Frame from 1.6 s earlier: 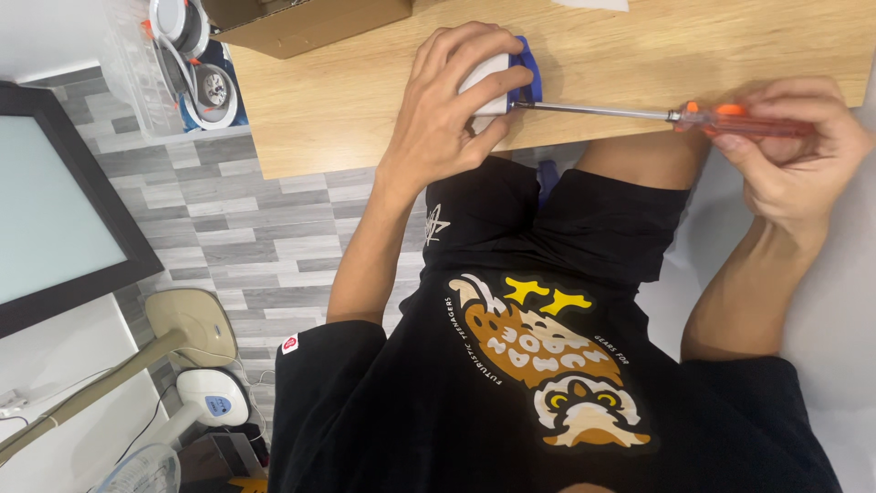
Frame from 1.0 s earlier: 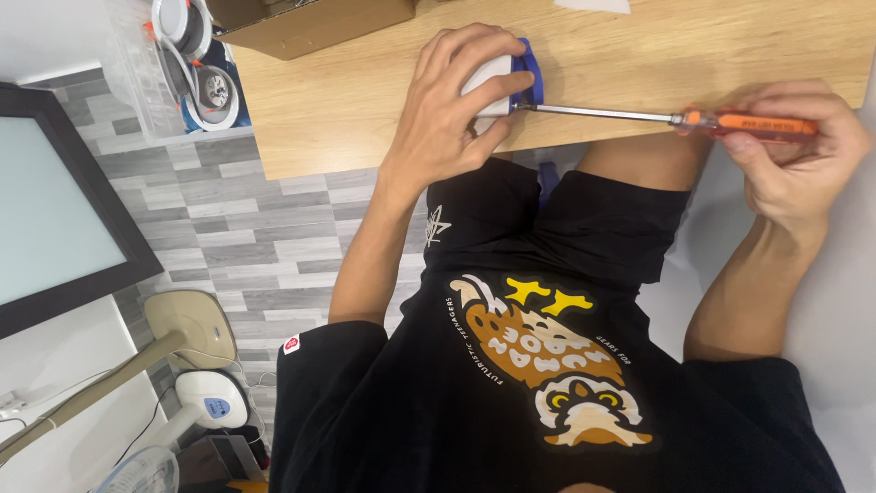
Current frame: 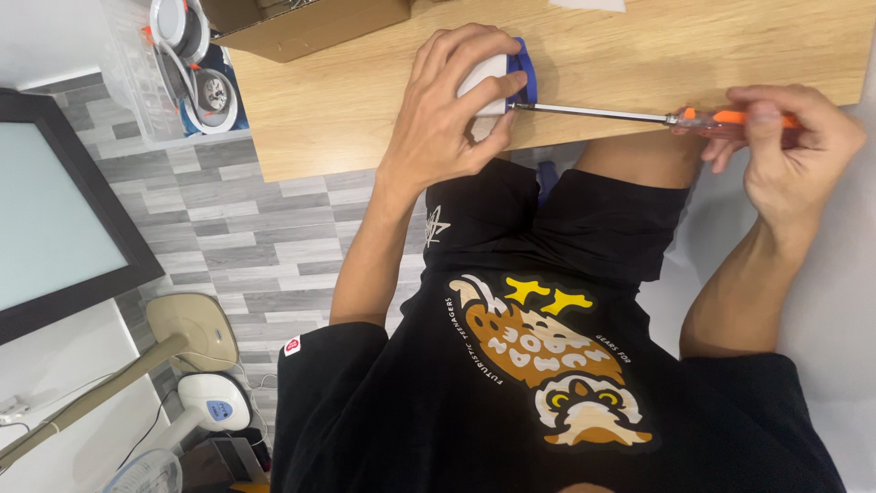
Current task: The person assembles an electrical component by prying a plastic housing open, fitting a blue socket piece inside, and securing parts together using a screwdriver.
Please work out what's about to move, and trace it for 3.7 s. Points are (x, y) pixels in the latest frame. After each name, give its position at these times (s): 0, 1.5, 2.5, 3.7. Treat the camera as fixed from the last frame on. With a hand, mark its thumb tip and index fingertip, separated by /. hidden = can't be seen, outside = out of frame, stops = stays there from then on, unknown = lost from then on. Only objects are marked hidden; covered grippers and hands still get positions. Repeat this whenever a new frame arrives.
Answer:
orange-handled screwdriver: (675, 119) (684, 115) (705, 85) (614, 46)
white plastic housing: (486, 89) (481, 86) (472, 75) (546, 73)
left hand: (511, 111)/(519, 86) (509, 106)/(512, 86) outside (560, 113)/(534, 19)
right hand: (757, 102)/(737, 97) (747, 121)/(751, 101) (758, 100)/(773, 86) (643, 57)/(658, 48)

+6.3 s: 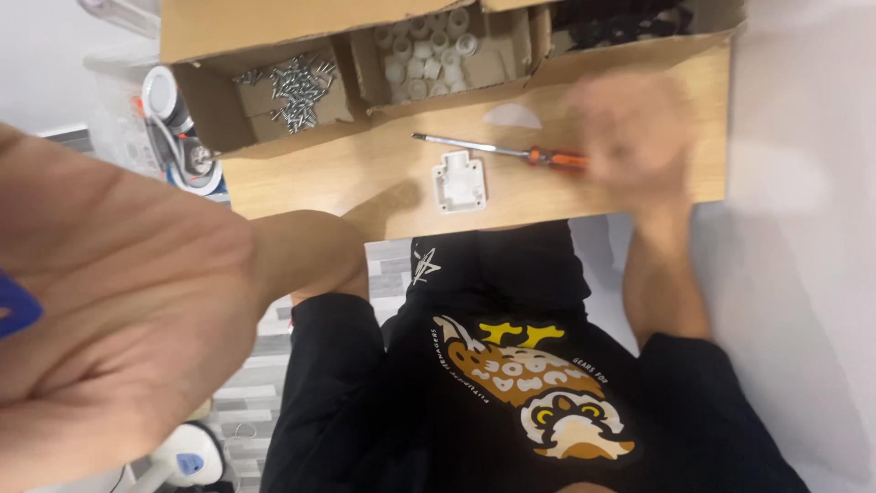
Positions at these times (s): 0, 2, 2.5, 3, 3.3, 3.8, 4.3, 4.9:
orange-handled screwdriver: (527, 155) outside outside outside (679, 16) (619, 24) (579, 56) (639, 52)
blue socket with flip lid: (14, 304) hidden (201, 35) (183, 58) (172, 72) (216, 94) (219, 122) (211, 107)
right hand: (571, 110)/(578, 102) outside/(653, 61) outside outside/(589, 36) (617, 7)/(683, 69) outside/(619, 103) outside/(489, 64) (656, 11)/(557, 54)

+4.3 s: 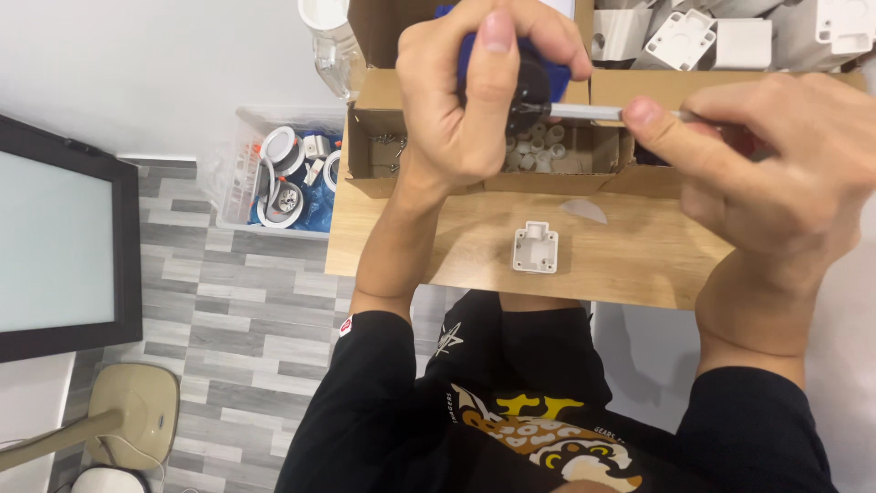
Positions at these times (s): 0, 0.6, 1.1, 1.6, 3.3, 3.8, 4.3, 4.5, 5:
orange-handled screwdriver: (691, 119) (732, 123) (723, 131) (727, 98) (691, 74) (691, 66) (748, 90) (722, 101) (758, 105)
blue socket with flip lid: (527, 75) (531, 65) (513, 68) (559, 39) hidden hidden (502, 30) (662, 53) (673, 68)
left hand: (500, 18)/(566, 64) (508, 19)/(562, 29) (477, 9)/(547, 32) outside/(573, 20) unknown
right hand: (730, 82)/(629, 115) (743, 101)/(676, 117) (693, 99)/(663, 133) (741, 80)/(653, 86) (705, 76)/(700, 58) (710, 72)/(705, 55) (642, 109)/(718, 30) (701, 55)/(687, 9) (647, 124)/(707, 40)

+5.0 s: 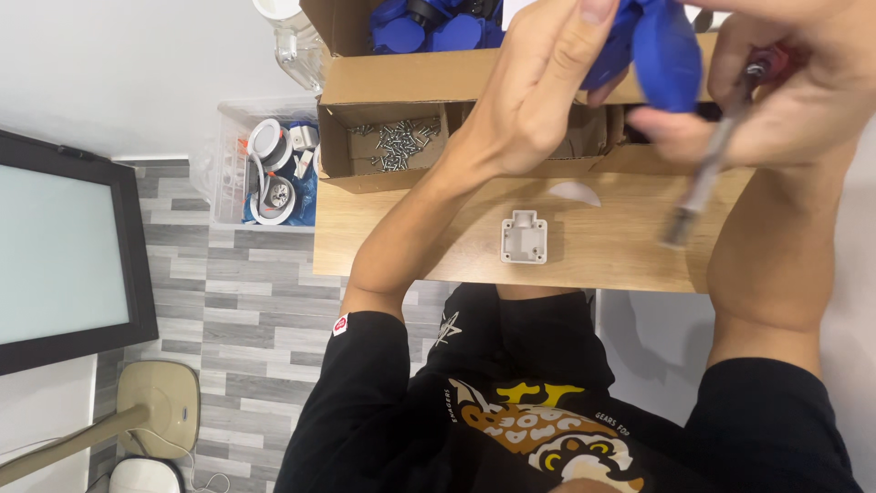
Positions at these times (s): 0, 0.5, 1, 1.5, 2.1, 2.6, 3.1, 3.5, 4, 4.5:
orange-handled screwdriver: (750, 79) (675, 75) (685, 136) (668, 79) (699, 126) (705, 117) (848, 87) (804, 108) (810, 99) (825, 102)
blue socket with flip lid: (646, 48) (632, 52) (608, 63) (621, 59) (606, 72) (613, 45) (586, 30) (641, 36) (562, 34) hidden
left hand: (601, 1)/(587, 76) outside/(684, 4) outside/(591, 66) (579, 8)/(687, 3) (568, 19)/outside (589, 51)/outside (630, 64)/outside (654, 119)/outside (576, 78)/outside unknown
right hand: (628, 107)/(691, 6) outside/(685, 24) (556, 108)/(633, 47) (746, 53)/(715, 88) (568, 135)/(631, 47) (569, 76)/(640, 29) (720, 60)/(825, 100) (688, 52)/outside (717, 11)/outside (733, 17)/outside

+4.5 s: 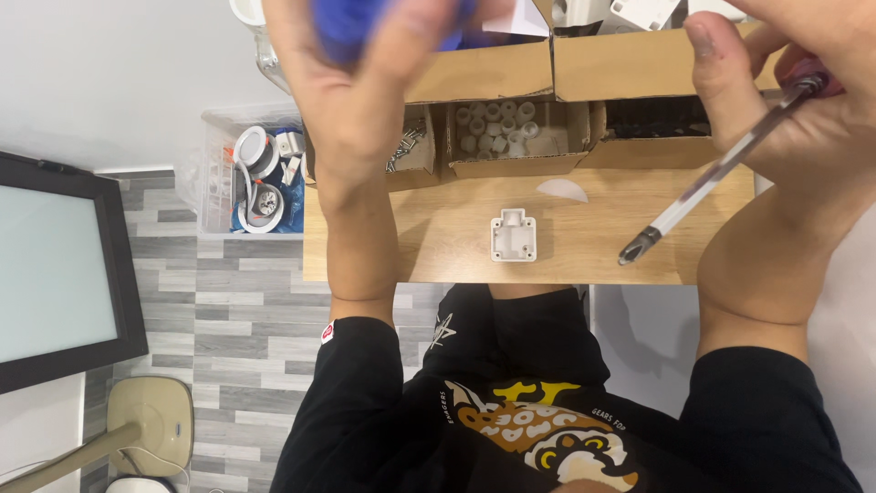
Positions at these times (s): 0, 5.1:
orange-handled screwdriver: (801, 89) (637, 147)
white plastic housing: (513, 237) (559, 115)
right hand: (708, 8)/outside (573, 158)/(575, 69)

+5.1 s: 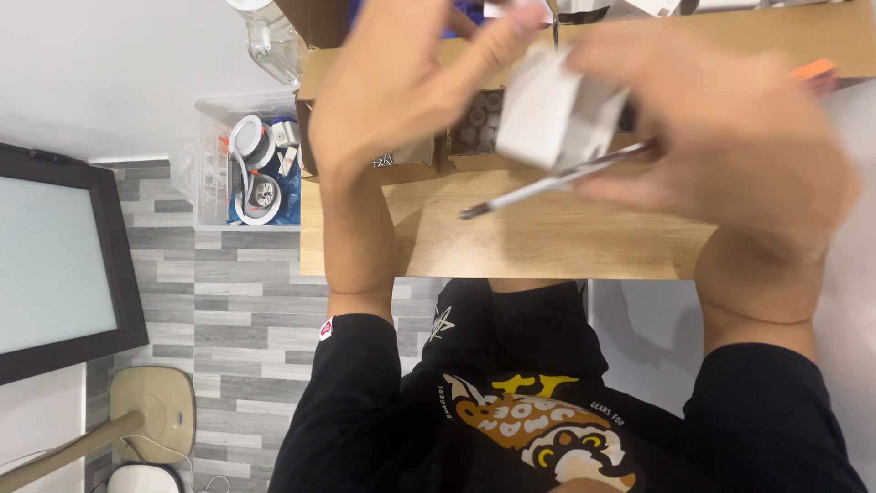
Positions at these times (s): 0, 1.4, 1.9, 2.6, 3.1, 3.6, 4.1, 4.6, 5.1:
orange-handled screwdriver: (646, 148) (756, 123) (720, 121) (593, 210) (561, 203) stops
white plastic housing: (561, 110) (621, 66) (599, 68) (498, 244) (511, 248) (526, 255) (527, 249) (541, 248) (538, 250)
translucent white half-round sheet: hidden (561, 184) (561, 184) (561, 184) (561, 184) (558, 192) (561, 207) (565, 228) hidden
left hand: (531, 16)/(522, 5) (545, 106)/outside (546, 77)/outside (514, 282)/(509, 204) (531, 269)/(513, 219) (547, 273)/(520, 226) (552, 266)/(516, 222) (559, 278)/(528, 211) (560, 277)/(535, 214)
right hand: (575, 153)/(579, 59) (564, 110)/outside (541, 167)/(675, 29) (585, 209)/(581, 208) (583, 197)/(596, 192) (581, 193)/(602, 205) (573, 202)/(575, 208) (567, 231)/(557, 227) (538, 238)/(537, 238)

